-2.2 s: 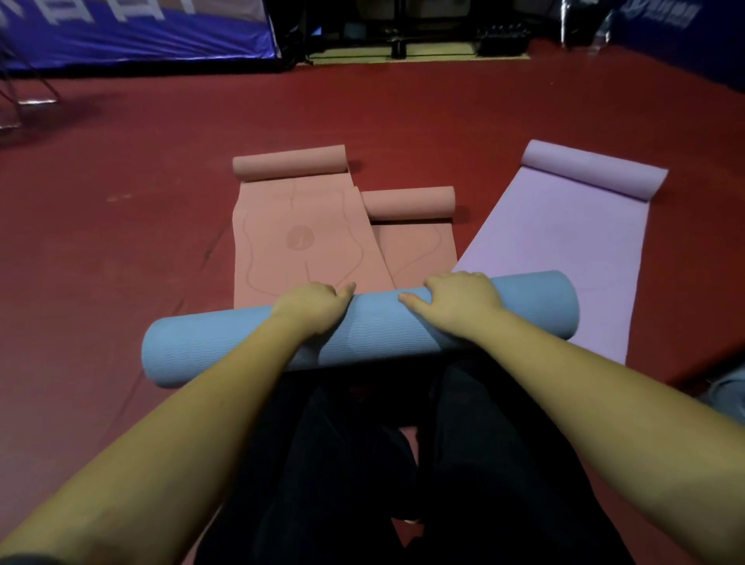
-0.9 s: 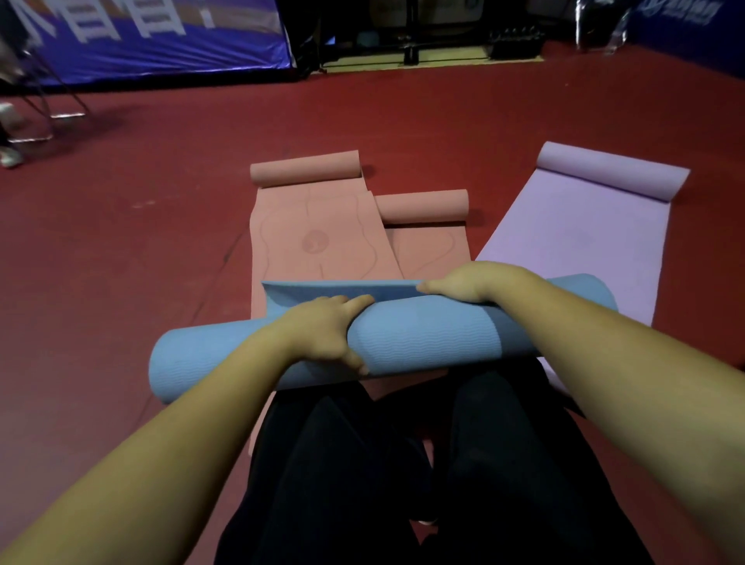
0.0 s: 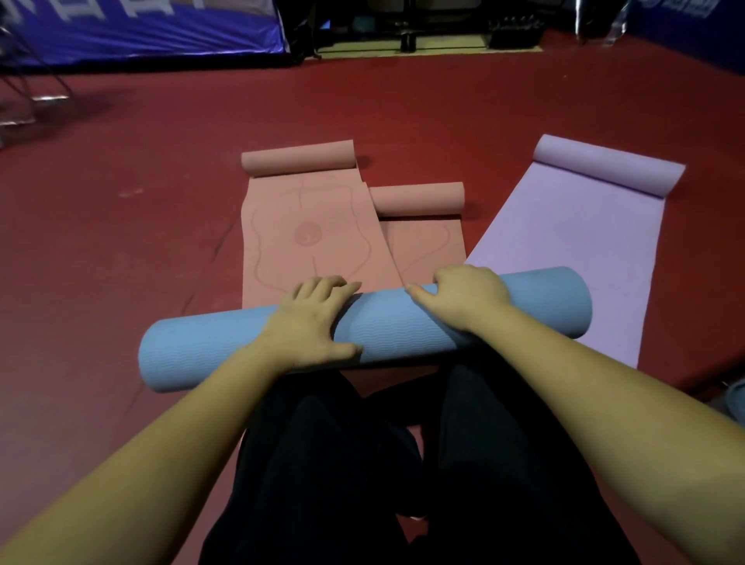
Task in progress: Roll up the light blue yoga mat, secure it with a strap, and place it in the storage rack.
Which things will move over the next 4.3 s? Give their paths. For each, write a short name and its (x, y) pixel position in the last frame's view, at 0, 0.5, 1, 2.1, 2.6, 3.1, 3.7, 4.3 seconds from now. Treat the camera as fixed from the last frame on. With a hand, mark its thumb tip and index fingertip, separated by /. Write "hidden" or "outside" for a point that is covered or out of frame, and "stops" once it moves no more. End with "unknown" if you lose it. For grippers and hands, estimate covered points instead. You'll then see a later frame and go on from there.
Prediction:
light blue yoga mat: (370, 327) (377, 323) (380, 340) (373, 323) (374, 321) (379, 327) (378, 321) (379, 319)
left hand: (359, 351)/(355, 286) (356, 371)/(355, 295) (362, 385)/(366, 299) (355, 379)/(342, 304) (355, 365)/(352, 287) (358, 377)/(360, 294) (356, 344)/(368, 298) (354, 371)/(342, 297)
right hand: (410, 284)/(444, 294) (416, 278)/(448, 293) (422, 285)/(447, 293) (408, 280)/(441, 292) (418, 269)/(441, 280) (424, 266)/(441, 282) (415, 281)/(444, 288) (414, 272)/(442, 288)

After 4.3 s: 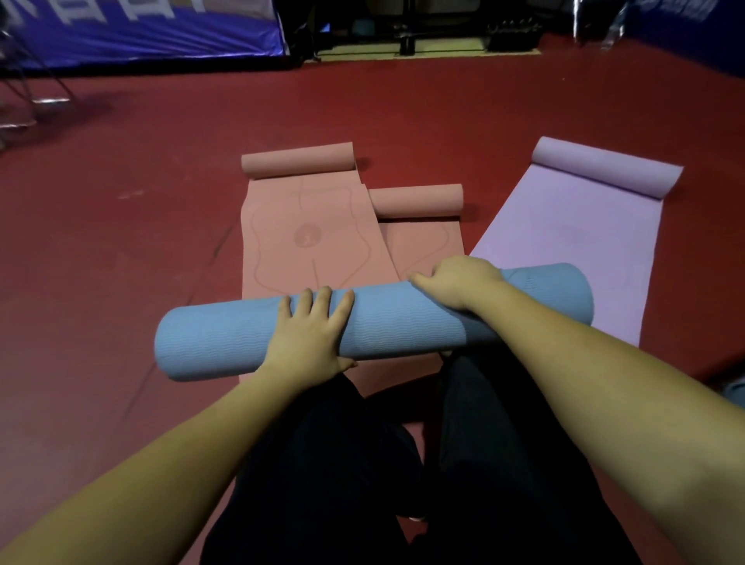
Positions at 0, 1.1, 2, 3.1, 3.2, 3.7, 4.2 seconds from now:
left hand: (352, 372)/(340, 298) (358, 358)/(361, 300) (349, 379)/(355, 296) (368, 303)/(347, 262) (364, 299)/(346, 282) (403, 256)/(394, 258) (418, 259)/(393, 281)
right hand: (411, 272)/(440, 289) (423, 284)/(449, 293) (428, 270)/(446, 285) (432, 259)/(444, 269) (432, 265)/(443, 277) (421, 288)/(431, 277) (457, 349)/(432, 351)

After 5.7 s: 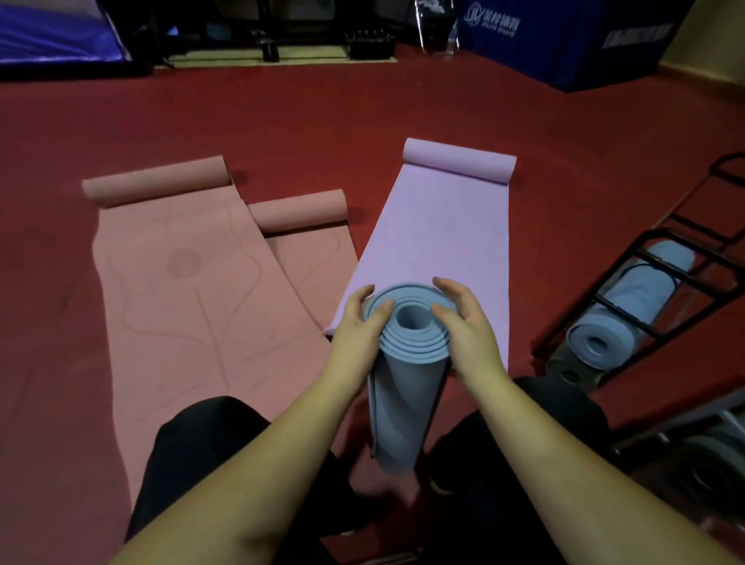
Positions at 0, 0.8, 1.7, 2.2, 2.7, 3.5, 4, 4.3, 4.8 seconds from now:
light blue yoga mat: (407, 375) (472, 322) (553, 350) (592, 364) (515, 345) (413, 358) (396, 353) (391, 349) (384, 347)
black elastic strap: hidden hidden hidden (568, 479) (575, 320) (425, 255) (427, 258) (418, 262) (401, 285)
left hand: (396, 296)/(382, 285) (494, 256)/(483, 247) unknown
right hand: (430, 307)/(429, 284) (501, 263)/(502, 246) unknown

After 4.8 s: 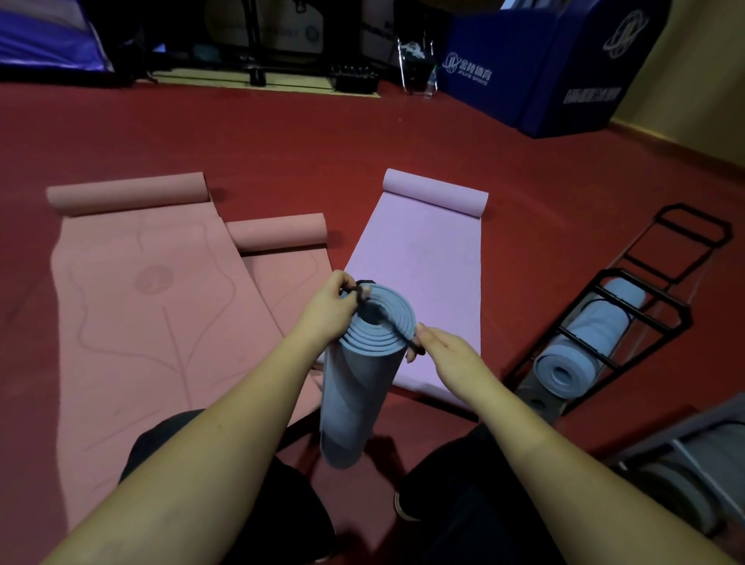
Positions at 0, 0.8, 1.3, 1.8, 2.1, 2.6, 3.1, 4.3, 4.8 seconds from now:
light blue yoga mat: (363, 373) (350, 362) (357, 365) (348, 359) (360, 356) (365, 352) (369, 349) (487, 380) (510, 374)
black elastic strap: (382, 312) (327, 351) (350, 387) (342, 390) (349, 399) (350, 405) (351, 411) (538, 340) (555, 340)
left hand: (361, 291)/(356, 293) (290, 290)/(317, 298) (313, 347)/(330, 337) (307, 315)/(333, 325) (326, 345)/(333, 364) unknown
right hand: (416, 327)/(413, 359) (356, 397)/(359, 381) (410, 350)/(398, 346) (382, 333)/(368, 340) (379, 352)/(373, 355) unknown

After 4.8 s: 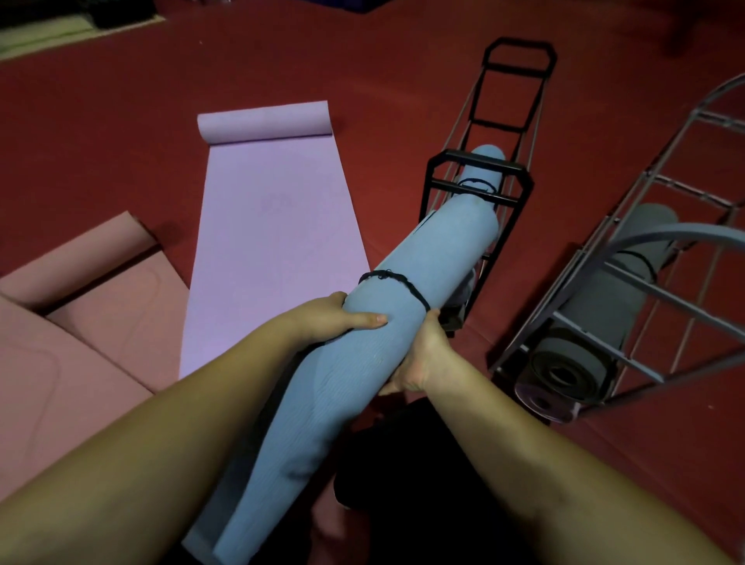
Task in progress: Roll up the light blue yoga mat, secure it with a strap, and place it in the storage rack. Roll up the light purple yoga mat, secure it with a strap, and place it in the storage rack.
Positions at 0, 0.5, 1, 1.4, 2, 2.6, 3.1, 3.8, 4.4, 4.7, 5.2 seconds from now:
light blue yoga mat: (363, 347) (367, 348) (376, 323) (433, 248) (464, 225) (469, 193) (476, 177) (478, 164) (483, 170) stops
black elastic strap: (398, 281) (393, 288) (401, 265) (460, 207) (475, 184) (483, 152) (490, 136) (488, 125) (491, 123) stops
light purple yoga mat: hidden hidden hidden hidden hidden hidden hidden hidden (267, 248) (269, 280) (244, 234)
left hand: (388, 320)/(359, 308) (383, 323)/(363, 311) (394, 292)/(373, 288) (402, 299)/(372, 281) (456, 304)/(422, 268) (451, 223)/(426, 240) (460, 212)/(440, 226) (453, 221)/(446, 222) (266, 379)/(262, 382) (249, 383)/(241, 367) (201, 343)/(200, 346)
right hand: (429, 299)/(375, 328) (426, 303)/(371, 331) (436, 286)/(386, 307) (494, 237)/(456, 244) (449, 286)/(446, 287) (465, 232)/(445, 252) (475, 221)/(463, 230) (486, 221)/(469, 231) (342, 378)/(343, 370) (331, 360)/(334, 340) (323, 326)/(331, 323)

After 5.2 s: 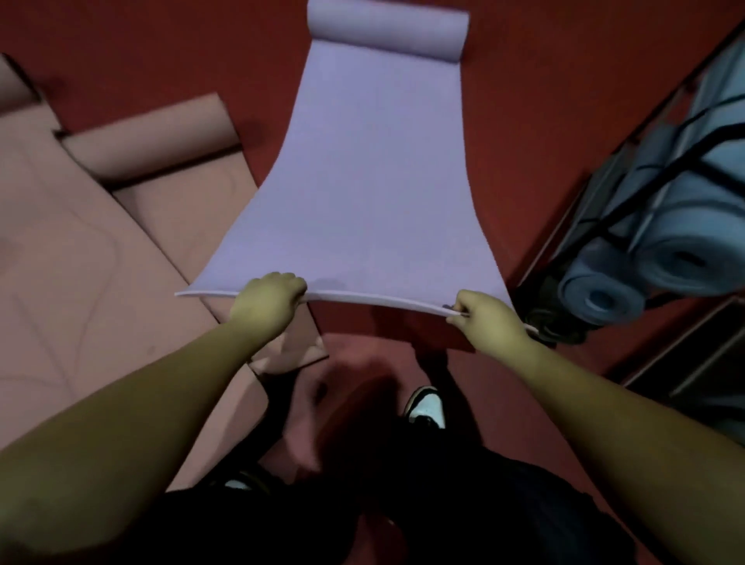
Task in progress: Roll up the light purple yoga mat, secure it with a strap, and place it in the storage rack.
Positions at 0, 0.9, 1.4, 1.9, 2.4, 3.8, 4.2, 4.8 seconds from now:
light purple yoga mat: (375, 169) (367, 528) (357, 517) (339, 501) (340, 526) (353, 460) (351, 486) (343, 482)
left hand: (299, 293)/(295, 296) outside/(177, 554) outside outside outside (226, 543)/(207, 540) outside (199, 540)/(179, 524)
right hand: (449, 318)/(461, 318) outside outside outside outside (474, 559)/outside (476, 531)/(529, 546) outside

